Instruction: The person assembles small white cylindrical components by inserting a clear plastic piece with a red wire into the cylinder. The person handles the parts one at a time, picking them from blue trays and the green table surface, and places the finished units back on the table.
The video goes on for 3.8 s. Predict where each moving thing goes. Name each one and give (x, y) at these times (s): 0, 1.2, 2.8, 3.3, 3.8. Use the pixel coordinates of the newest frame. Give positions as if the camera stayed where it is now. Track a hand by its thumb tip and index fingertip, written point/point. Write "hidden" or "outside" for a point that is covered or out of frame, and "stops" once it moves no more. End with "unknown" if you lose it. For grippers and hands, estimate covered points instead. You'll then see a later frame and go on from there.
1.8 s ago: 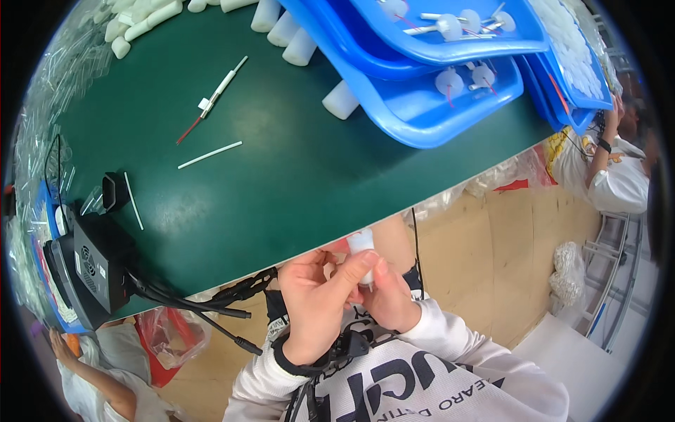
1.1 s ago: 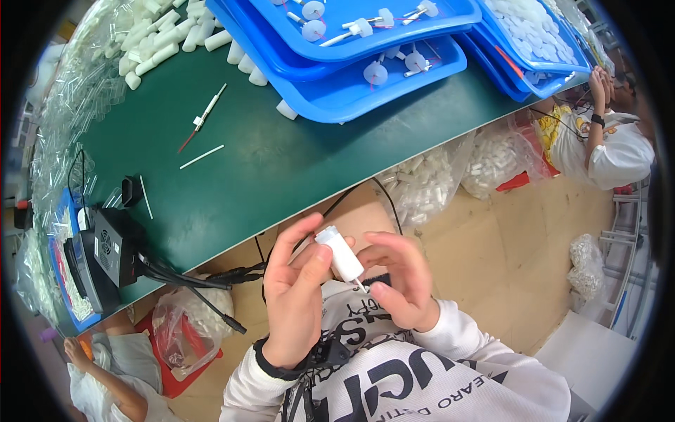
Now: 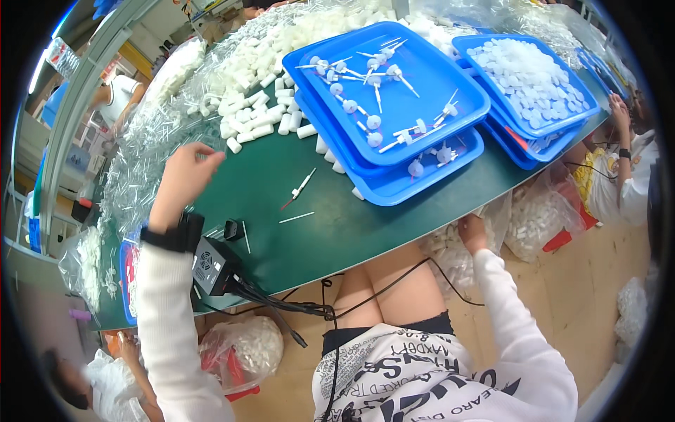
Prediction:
white cylinder: hidden (215, 107) (388, 286) (404, 286) (433, 275)
plastic cap with stem and red wire: hidden (381, 79) (419, 271) (427, 279) (460, 262)
left hand: (220, 155)/(213, 157) (225, 116)/(217, 114) (392, 301)/(356, 302) (398, 301)/(370, 296) (413, 298)/(401, 285)
right hand: (461, 219)/(463, 217) (401, 70)/(398, 62) (421, 296)/(431, 253) (419, 293)/(419, 261) (444, 268)/(445, 251)

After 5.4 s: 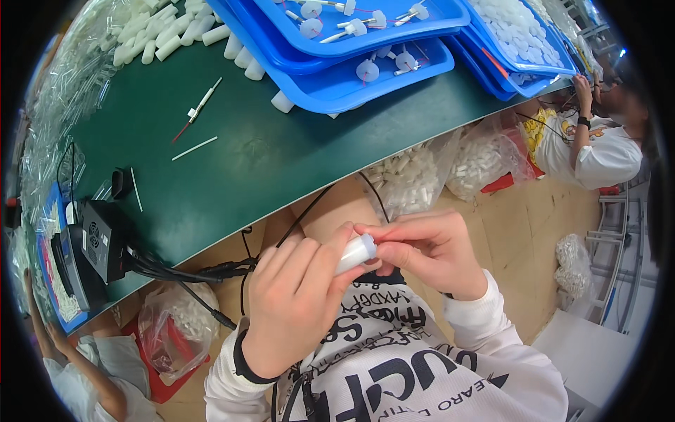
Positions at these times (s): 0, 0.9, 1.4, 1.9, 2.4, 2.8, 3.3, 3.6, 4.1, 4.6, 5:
white cylinder: (350, 255) (354, 276) (354, 276) (351, 274) (326, 233) (329, 222) (328, 228) (329, 227) (324, 221) (336, 230) (327, 221)
plastic cap with stem and red wire: (368, 246) (376, 258) (377, 257) (366, 261) (314, 213) (321, 207) (322, 212) (323, 210) (321, 210) (327, 218) (320, 210)
clear plastic tube: (348, 256) (351, 277) (352, 279) (350, 276) (327, 236) (330, 223) (328, 229) (329, 228) (324, 222) (336, 230) (327, 222)
left hand: (347, 271)/(343, 231) (369, 280)/(360, 263) (362, 287)/(365, 269) (355, 284)/(353, 269) (312, 230)/(333, 212) (313, 221)/(340, 216) (308, 220)/(344, 220) (306, 219)/(346, 219) (303, 217)/(334, 215) (315, 223)/(344, 211) (317, 225)/(330, 208)
right hand: (384, 256)/(369, 231) (382, 259)/(373, 238) (382, 270)/(393, 241) (373, 274)/(373, 254) (345, 249)/(345, 246) (333, 234)/(323, 258) (318, 239)/(319, 253) (316, 236)/(328, 251) (316, 233)/(304, 252) (327, 245)/(324, 241) (329, 237)/(328, 234)

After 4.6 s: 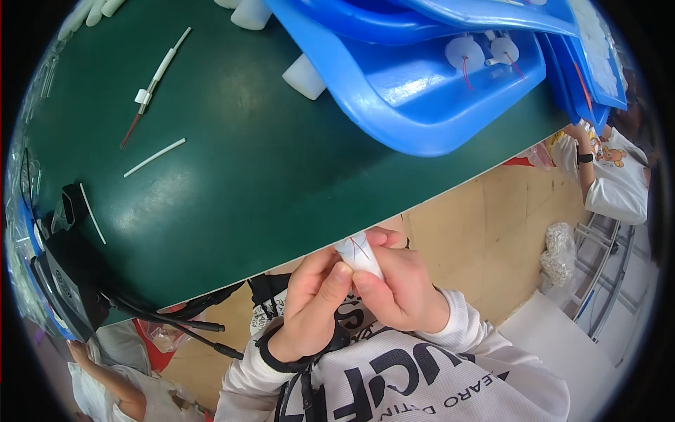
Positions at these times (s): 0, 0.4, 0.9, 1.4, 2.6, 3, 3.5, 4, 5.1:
white cylinder: (363, 261) (352, 250) (386, 291) (420, 185) hidden hidden hidden hidden hidden
plastic cap with stem and red wire: (351, 243) (343, 234) (422, 271) (440, 181) hidden hidden hidden hidden hidden
clear plastic tube: (363, 262) (352, 251) (383, 293) (418, 186) hidden hidden hidden hidden hidden
white cylinder: hidden hidden hidden hidden hidden hidden outside (367, 363) (370, 342)
plastic cap with stem and red wire: hidden hidden hidden outside outside outside (552, 388) (487, 332) (448, 292)
clear plastic tube: hidden hidden hidden hidden hidden hidden outside hidden (369, 304)
left hand: (341, 264)/(373, 232) (343, 267)/(357, 231) (378, 302)/(331, 299) (385, 323)/(399, 275) unknown
right hand: (351, 279)/(344, 266) (354, 271)/(348, 256) (422, 283)/(403, 245) (449, 181)/(432, 168) (588, 167)/(590, 150) outside (572, 375)/(599, 383) (501, 333)/(510, 346) (453, 323)/(457, 297)

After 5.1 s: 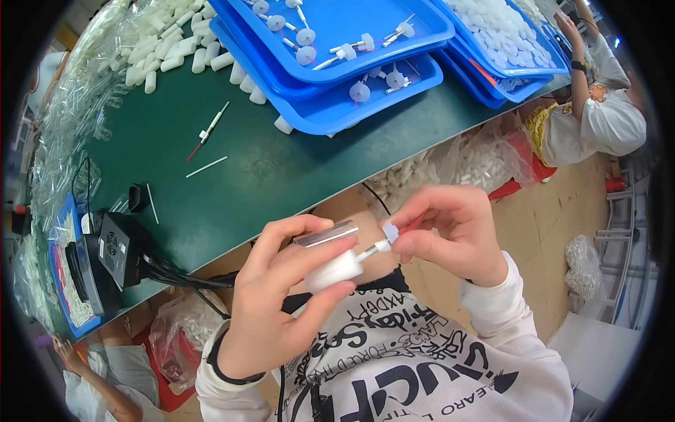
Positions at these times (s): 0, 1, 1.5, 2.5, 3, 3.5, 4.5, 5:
white cylinder: (333, 271) (337, 261) (347, 268) (391, 241) (386, 238) (375, 251) (340, 257) (347, 270)
plastic cap with stem and red wire: (390, 233) (400, 238) (382, 257) (425, 235) (417, 240) (409, 245) (364, 248) (366, 266)
clear plastic tube: (326, 234) (314, 234) (324, 240) (331, 255) (334, 254) (331, 255) (337, 259) (344, 272)
left hand: (331, 285)/(344, 244) (343, 287)/(330, 244) (345, 286)/(339, 252) (330, 268)/(315, 265) (331, 268)/(324, 268) (337, 266)/(336, 267) (347, 272)/(333, 246) (346, 278)/(338, 259)
right hand: (392, 246)/(392, 229) (402, 248)/(404, 233) (387, 271)/(387, 246) (406, 243)/(399, 222) (405, 243)/(401, 227) (390, 264)/(389, 251) (369, 264)/(361, 235) (370, 267)/(358, 245)

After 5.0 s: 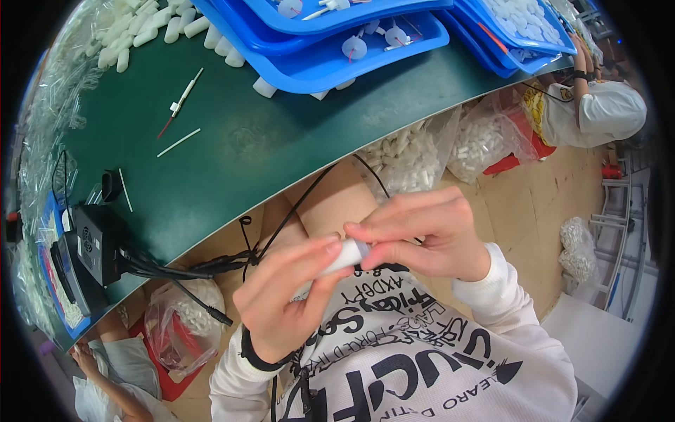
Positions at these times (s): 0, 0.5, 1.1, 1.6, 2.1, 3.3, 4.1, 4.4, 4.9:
white cylinder: (341, 256) (349, 255) (312, 214) (323, 222) (314, 227) (319, 231) (325, 301) (336, 324) (337, 311)
plastic cap with stem and red wire: (362, 249) (364, 233) (303, 193) (311, 206) (308, 214) (312, 217) (355, 288) (370, 314) (368, 297)
clear plastic tube: (337, 258) (347, 258) (312, 216) (323, 223) (314, 228) (319, 232) (324, 302) (334, 324) (335, 312)
left hand: (339, 264)/(330, 244) (350, 270)/(358, 245) (299, 208)/(316, 199) (299, 217)/(326, 205) (291, 226)/(317, 217) (297, 226)/(315, 210) (338, 309)/(330, 267) (357, 336)/(345, 304) (359, 318)/(341, 293)
right hand: (367, 252)/(353, 227) (364, 249)/(370, 206) (320, 229)/(318, 246) (314, 234)/(319, 231) (305, 240)/(299, 248) (306, 237)/(307, 246) (356, 312)/(350, 272) (373, 329)/(371, 310) (394, 317)/(375, 273)

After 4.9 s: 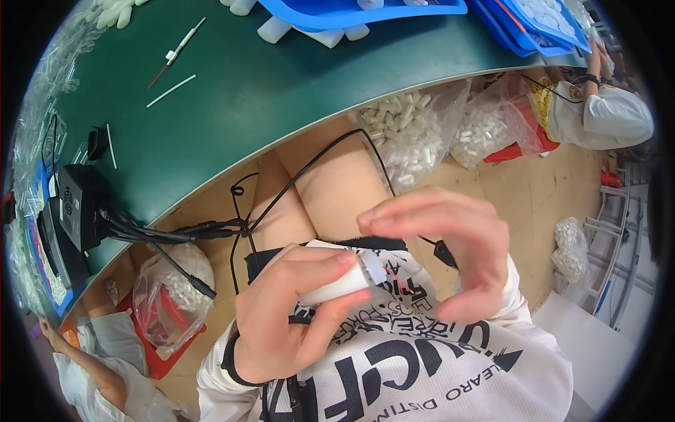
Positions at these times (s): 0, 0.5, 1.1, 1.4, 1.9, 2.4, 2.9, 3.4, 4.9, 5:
white cylinder: (335, 282) (349, 272) (358, 284) (360, 282) (354, 300) (340, 289) (346, 292) (337, 316) (339, 253) (330, 243)
plastic cap with stem and red wire: (372, 267) (377, 255) (377, 275) (374, 274) (372, 290) (356, 276) (361, 282) (380, 308) (354, 239) (345, 226)
clear plastic tube: (333, 283) (347, 273) (357, 285) (359, 283) (352, 302) (338, 291) (344, 293) (335, 318) (337, 254) (329, 245)
left hand: (360, 292)/(342, 260) (362, 283)/(354, 251) (356, 289)/(353, 264) (356, 293)/(357, 270) (362, 312)/(357, 275) (342, 297)/(341, 269) (332, 290)/(343, 279) (347, 313)/(365, 299) (325, 241)/(353, 244) (311, 222)/(347, 227)
right hand: (402, 292)/(385, 234) (388, 268)/(379, 241) (390, 275)/(377, 257) (388, 280)/(377, 264) (385, 289)/(370, 271) (372, 290)/(356, 266) (376, 287)/(368, 273) (392, 309)/(375, 284) (360, 239)/(347, 218) (354, 243)/(345, 209)

